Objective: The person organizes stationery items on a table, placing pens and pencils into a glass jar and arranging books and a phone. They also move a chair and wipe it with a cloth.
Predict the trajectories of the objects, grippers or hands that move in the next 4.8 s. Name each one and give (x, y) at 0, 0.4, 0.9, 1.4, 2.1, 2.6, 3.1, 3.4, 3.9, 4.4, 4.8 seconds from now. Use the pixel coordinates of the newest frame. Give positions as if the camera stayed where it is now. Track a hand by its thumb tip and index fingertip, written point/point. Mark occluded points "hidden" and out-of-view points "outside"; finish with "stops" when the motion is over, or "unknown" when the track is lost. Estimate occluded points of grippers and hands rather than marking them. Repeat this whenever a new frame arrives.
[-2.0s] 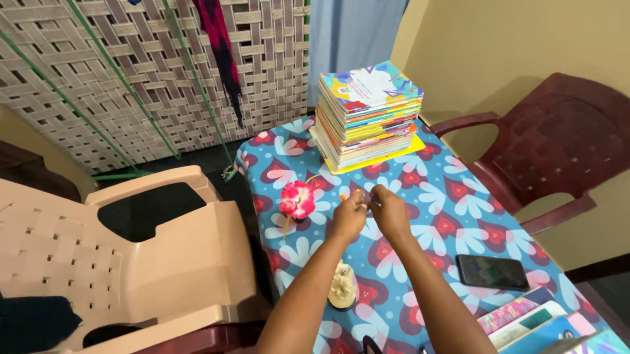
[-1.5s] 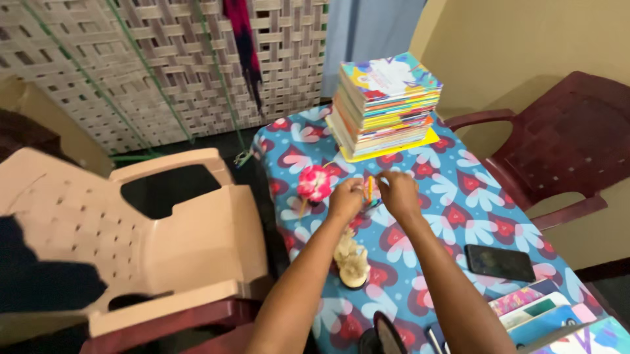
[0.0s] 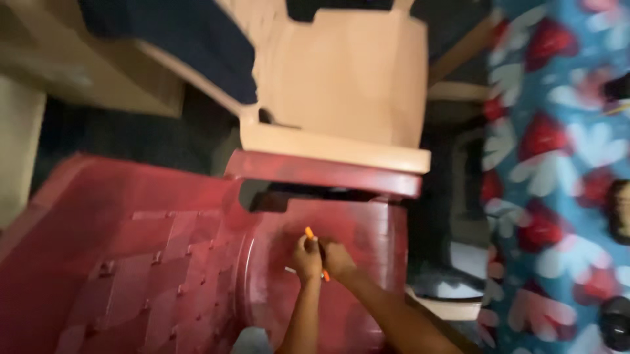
teal pen with orange cap: (314, 244) (379, 235) outside outside hidden hidden hidden hidden hidden hidden hidden
thin orange pen: (324, 272) (324, 272) (324, 272) (324, 272) (324, 272) (325, 246) (328, 249) (362, 216) outside outside outside
left hand: (314, 240)/(309, 237) (376, 214)/(368, 213) outside outside (492, 198)/(492, 187) (332, 266)/(327, 251) (332, 253)/(328, 253) (349, 199)/(353, 206) outside outside outside
right hand: (318, 255)/(319, 252) (378, 232)/(377, 229) outside outside (580, 173)/(581, 161) (333, 265)/(333, 253) (335, 260)/(333, 254) (383, 237)/(381, 225) outside outside outside

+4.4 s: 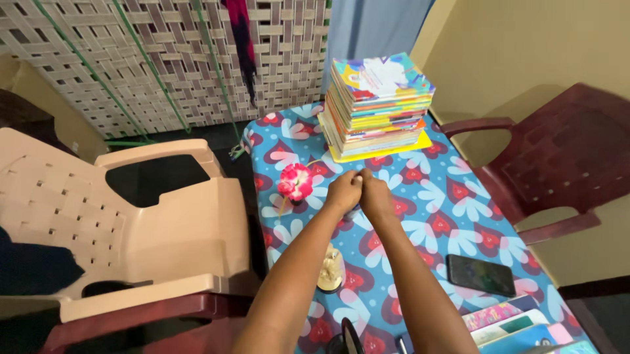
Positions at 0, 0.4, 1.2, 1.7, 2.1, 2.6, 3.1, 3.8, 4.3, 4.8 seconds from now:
thin orange pen: (344, 195) (357, 189) hidden hidden hidden hidden hidden hidden hidden hidden
small thin metal pin: outside outside outside outside outside (180, 322) (364, 191) hidden hidden hidden
left hand: (360, 178)/(359, 176) (350, 188)/(353, 186) outside outside outside (211, 298)/(208, 291) (374, 184)/(372, 175) (342, 188)/(347, 179) outside outside
right hand: (363, 186)/(362, 179) (361, 198)/(355, 193) outside outside outside (223, 296)/(224, 290) (376, 188)/(377, 184) (341, 181)/(340, 179) outside outside

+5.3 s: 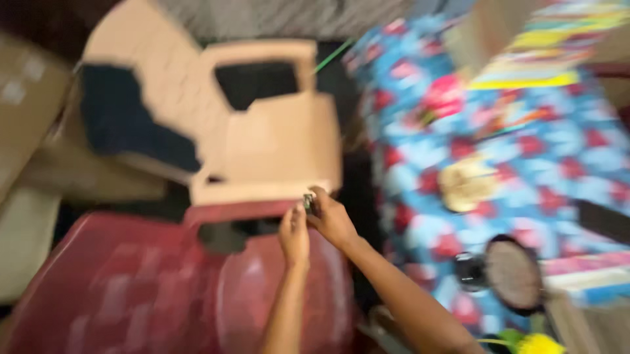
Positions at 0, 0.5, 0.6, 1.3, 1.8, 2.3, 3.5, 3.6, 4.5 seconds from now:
silver metal nail clipper: (309, 204) (575, 57) (561, 65) (520, 91) (498, 105) hidden hidden hidden hidden
left hand: (298, 204)/(302, 200) (558, 64)/(554, 52) (552, 69)/(547, 60) (486, 113)/(481, 107) (485, 95)/(490, 92) (526, 164)/(528, 155) outside outside outside
right hand: (306, 212)/(312, 190) (561, 67)/(577, 44) (547, 76)/(557, 57) (494, 105)/(488, 99) (504, 96)/(501, 86) (565, 171)/(561, 156) outside outside (623, 176)/(610, 171)

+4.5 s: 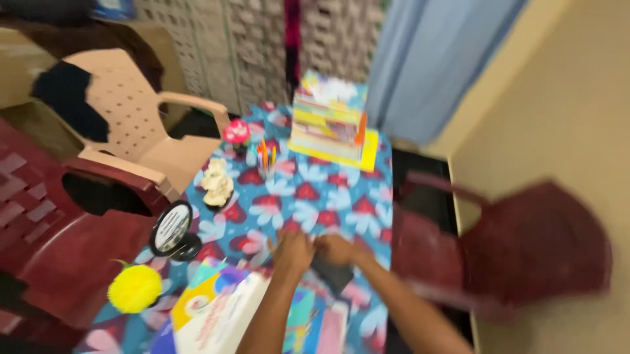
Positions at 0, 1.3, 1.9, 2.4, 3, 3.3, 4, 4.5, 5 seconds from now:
short stack of colorful notebooks: (226, 315) (253, 308) (262, 311) (260, 300) (260, 306) (250, 321) (246, 322) (257, 316) (256, 312)
left hand: (317, 234)/(305, 232) outside outside (175, 350)/(163, 344) (183, 353)/(169, 349) outside/(155, 334) (157, 351)/(157, 336) (213, 308)/(176, 330) (213, 318)/(177, 333)
right hand: (320, 249)/(318, 244) (227, 237)/(219, 250) (230, 240)/(217, 251) (235, 239)/(230, 244) (233, 253)/(228, 250) (216, 272)/(203, 251) (201, 339)/(174, 325) (226, 300)/(206, 289) (235, 297)/(216, 285)

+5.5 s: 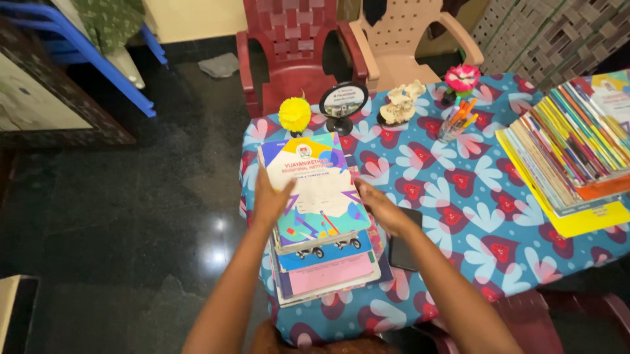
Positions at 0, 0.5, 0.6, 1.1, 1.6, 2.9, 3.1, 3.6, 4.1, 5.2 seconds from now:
short stack of colorful notebooks: (313, 189) (314, 187) (312, 185) (304, 176) (311, 165) (336, 188) (326, 199) (284, 185) (326, 160) (347, 172)
left hand: (296, 183)/(262, 163) (295, 194)/(269, 172) (296, 193)/(272, 169) (290, 184)/(253, 164) (310, 192)/(282, 168) (269, 225)/(266, 215) (258, 206)/(264, 202) (392, 213)/(384, 186) (309, 204)/(284, 181) (309, 216)/(290, 185)
right hand: (361, 189)/(355, 180) (346, 196)/(350, 177) (346, 196)/(351, 176) (365, 192)/(364, 181) (367, 188)/(368, 178) (249, 154)/(255, 128) (308, 144)/(311, 129) (495, 302)/(497, 297) (400, 211)/(404, 201) (365, 195)/(383, 176)

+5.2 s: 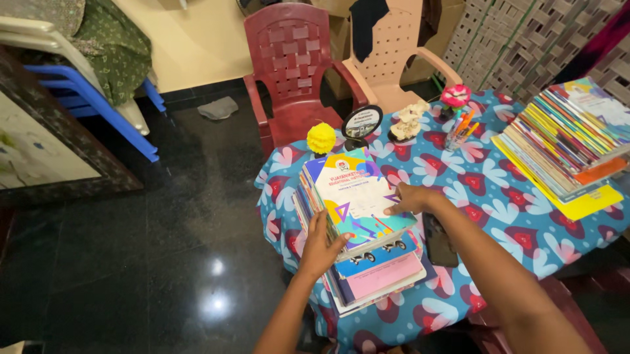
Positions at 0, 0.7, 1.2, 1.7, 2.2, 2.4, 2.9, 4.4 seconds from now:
short stack of colorful notebooks: (358, 198) (354, 214) (355, 220) (332, 211) (293, 199) (293, 199) hidden hidden
left hand: (348, 236)/(324, 210) (315, 179)/(306, 174) (313, 184)/(302, 177) (305, 186)/(285, 184) (417, 171)/(405, 144) (513, 216)/(505, 189) (574, 144)/(554, 125) (556, 124)/(528, 129)
right hand: (388, 213)/(398, 195) (339, 205)/(317, 165) (339, 211)/(318, 168) (387, 221)/(388, 205) (476, 217)/(477, 208) (527, 210)/(528, 202) outside/(616, 166) (592, 103)/(590, 119)

